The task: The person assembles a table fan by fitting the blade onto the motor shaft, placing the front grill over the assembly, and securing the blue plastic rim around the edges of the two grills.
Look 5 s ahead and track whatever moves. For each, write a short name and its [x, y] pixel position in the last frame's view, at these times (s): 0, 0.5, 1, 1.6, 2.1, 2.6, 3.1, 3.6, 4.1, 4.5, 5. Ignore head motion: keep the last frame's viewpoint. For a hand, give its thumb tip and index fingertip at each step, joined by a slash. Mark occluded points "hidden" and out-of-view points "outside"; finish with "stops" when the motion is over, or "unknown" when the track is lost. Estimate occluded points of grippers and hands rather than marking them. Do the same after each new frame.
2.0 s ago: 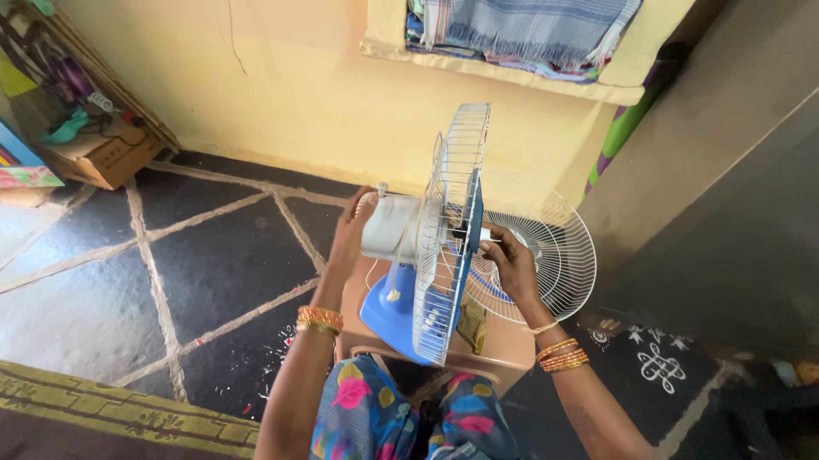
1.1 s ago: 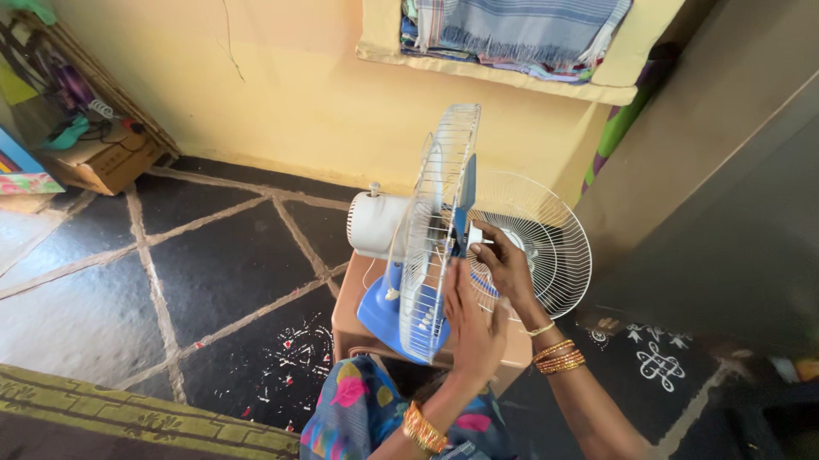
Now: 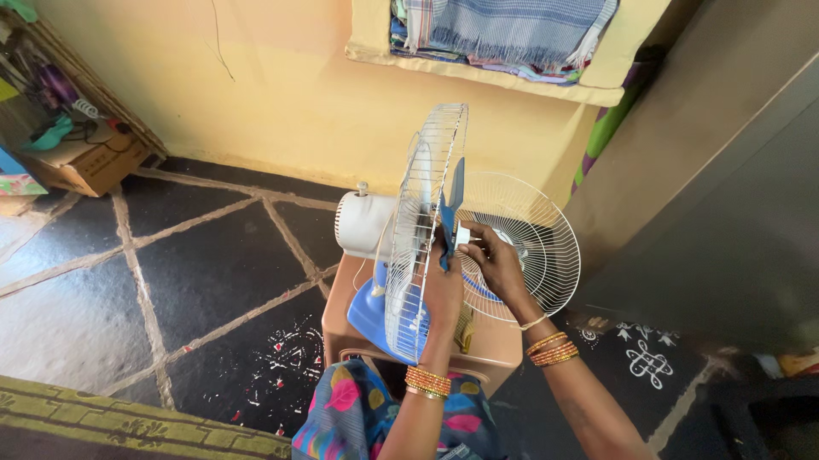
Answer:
left hand: [454, 253]/[443, 229] [448, 259]/[442, 228] [453, 263]/[449, 239] [447, 257]/[443, 229] [451, 264]/[447, 240] [450, 262]/[450, 251] [455, 259]/[458, 245] [452, 262]/[449, 246] [453, 263]/[453, 251] stops
right hand: [461, 249]/[462, 225] [469, 229]/[471, 244] [468, 249]/[471, 225] [471, 219]/[468, 249] [464, 243]/[467, 224] [477, 226]/[469, 248] [468, 234]/[471, 238] [478, 223]/[477, 257] [461, 249]/[466, 228] [468, 238]/[468, 234] [471, 236]/[469, 238]

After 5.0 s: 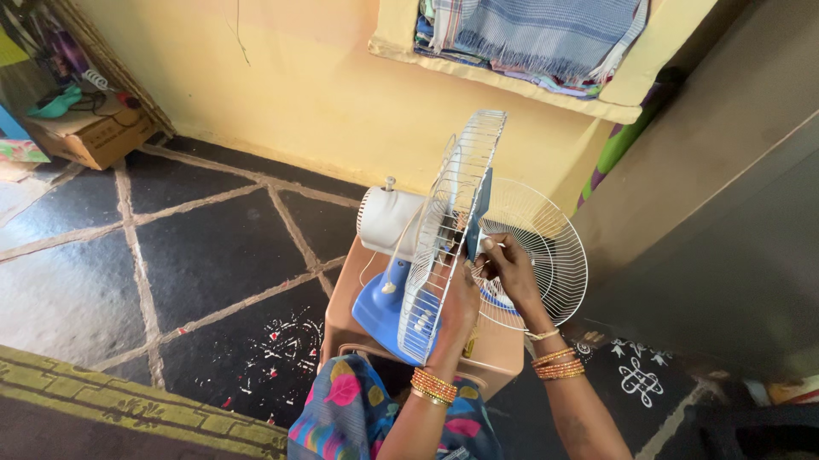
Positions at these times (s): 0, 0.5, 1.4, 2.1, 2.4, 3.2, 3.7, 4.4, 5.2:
left hand: [466, 271]/[469, 254] [467, 265]/[467, 261] [468, 266]/[464, 257] [463, 269]/[460, 250] [457, 269]/[458, 238] [449, 273]/[446, 257] [452, 280]/[447, 262] [452, 280]/[447, 259] [444, 287]/[442, 261]
right hand: [485, 241]/[482, 243] [488, 242]/[487, 242] [486, 244]/[484, 245] [479, 259]/[488, 236] [476, 260]/[480, 240] [470, 258]/[476, 239] [481, 248]/[482, 241] [475, 258]/[482, 242] [471, 263]/[479, 241]

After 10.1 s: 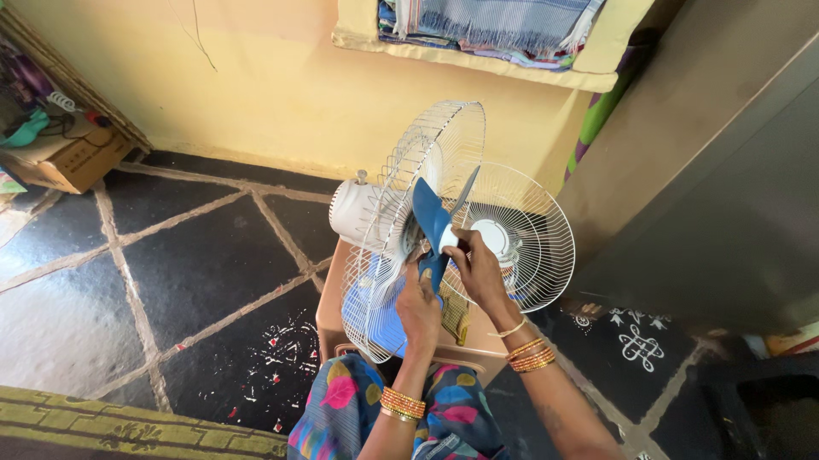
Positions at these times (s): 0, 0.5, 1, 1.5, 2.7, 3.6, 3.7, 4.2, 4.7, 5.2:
blue three-wing fan blade: [436, 236] [437, 236] [439, 236] [439, 235] [449, 238] [449, 238] [449, 238] [442, 241] [433, 245] [419, 235]
white blade cap nut: [448, 239] [448, 238] [450, 239] [451, 239] [460, 241] [460, 241] [460, 241] [453, 245] [444, 249] [431, 240]
olive-yellow cloth: [454, 316] [454, 316] [454, 316] [454, 316] [454, 316] [453, 318] [455, 313] [448, 315] [451, 314] [428, 352]
left hand: [426, 278]/[416, 256] [426, 279]/[416, 254] [427, 277]/[417, 256] [427, 280]/[417, 255] [306, 430]/[298, 414] [395, 384]/[395, 380] [393, 381]/[396, 374] [388, 381]/[387, 366] [402, 343]/[390, 338] [376, 331]/[364, 328]
right hand: [446, 249]/[459, 232] [452, 237]/[453, 239] [449, 243]/[456, 233] [449, 247]/[461, 231] [466, 334]/[474, 325] [458, 334]/[465, 327] [457, 333]/[461, 330] [444, 317]/[460, 306] [436, 328]/[444, 314] [427, 362]/[428, 348]

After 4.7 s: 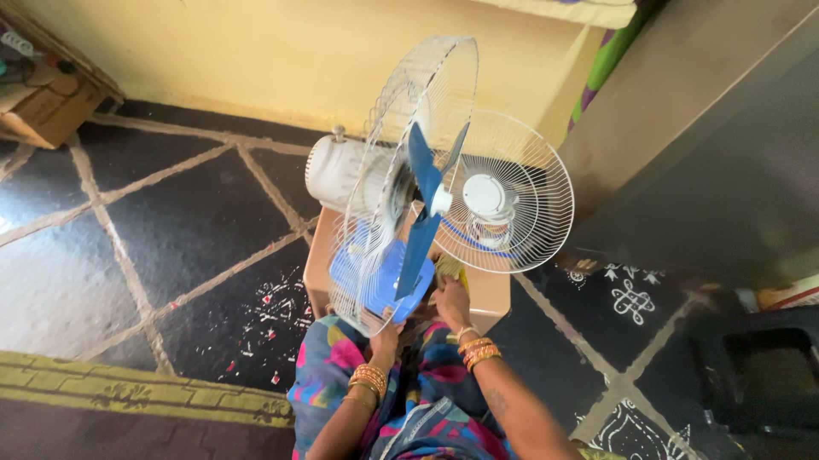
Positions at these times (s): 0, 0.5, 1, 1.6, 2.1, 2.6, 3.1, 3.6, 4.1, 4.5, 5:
blue three-wing fan blade: [430, 198] [415, 187] [398, 184] [406, 179] stops
white blade cap nut: [442, 202] [428, 193] [411, 192] [418, 186] stops
white wire front grill: [488, 193] [488, 193] [488, 193] [488, 193] [488, 193] [497, 191] [497, 194] [525, 185] [558, 205] [635, 259] [675, 206]
olive-yellow cloth: [448, 270] [422, 308] [417, 334] [390, 350] [392, 352] [397, 338] [394, 344] [390, 348] [390, 349] [289, 372] [245, 447]
left hand: [398, 298]/[386, 293] [371, 286]/[359, 283] [364, 289]/[353, 295] [396, 330]/[398, 323] [380, 325]/[387, 313] [383, 318]/[390, 308] [387, 320]/[393, 315] [386, 325]/[391, 316] [385, 323]/[391, 313] [282, 355]/[295, 353] [225, 434]/[194, 419]
right hand: [433, 283]/[441, 269] [423, 317]/[424, 303] [427, 345]/[419, 330] [407, 363]/[403, 348] [453, 300]/[454, 291] [494, 250]/[479, 250] [490, 250]/[478, 250] [505, 253]/[501, 246] [527, 273]/[532, 263] [566, 320]/[572, 306] [564, 305]/[585, 277]

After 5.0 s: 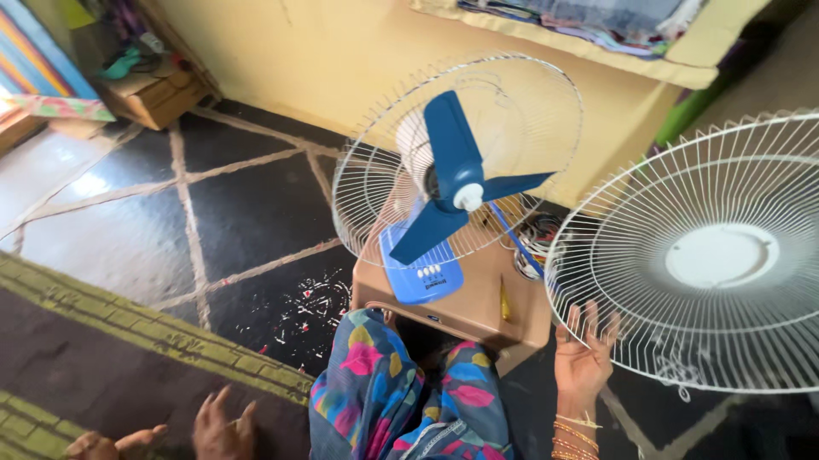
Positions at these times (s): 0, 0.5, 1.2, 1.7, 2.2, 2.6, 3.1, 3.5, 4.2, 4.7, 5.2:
white wire front grill: [720, 256] [477, 289] [281, 375] [193, 392] [171, 437] [292, 371] [407, 353] [455, 304] [478, 221] [473, 215] [468, 223]
olive-yellow cloth: [267, 405] outside outside outside outside outside outside hidden hidden hidden hidden
left hand: [250, 394]/[227, 373] [295, 344]/[226, 314] outside outside outside [119, 373]/[78, 334] [255, 346]/[255, 316] [302, 327]/[289, 289] [347, 239]/[315, 207] [345, 232]/[324, 208] [334, 233]/[320, 212]
right hand: [591, 339]/[618, 315] [544, 333]/[537, 299] [456, 310]/[447, 298] [434, 320]/[388, 219] [363, 412]/[367, 292] [428, 280]/[432, 258] [511, 340]/[518, 316] [551, 285]/[548, 255] [570, 203]/[559, 181] [564, 198]/[559, 176] [563, 206]/[556, 184]

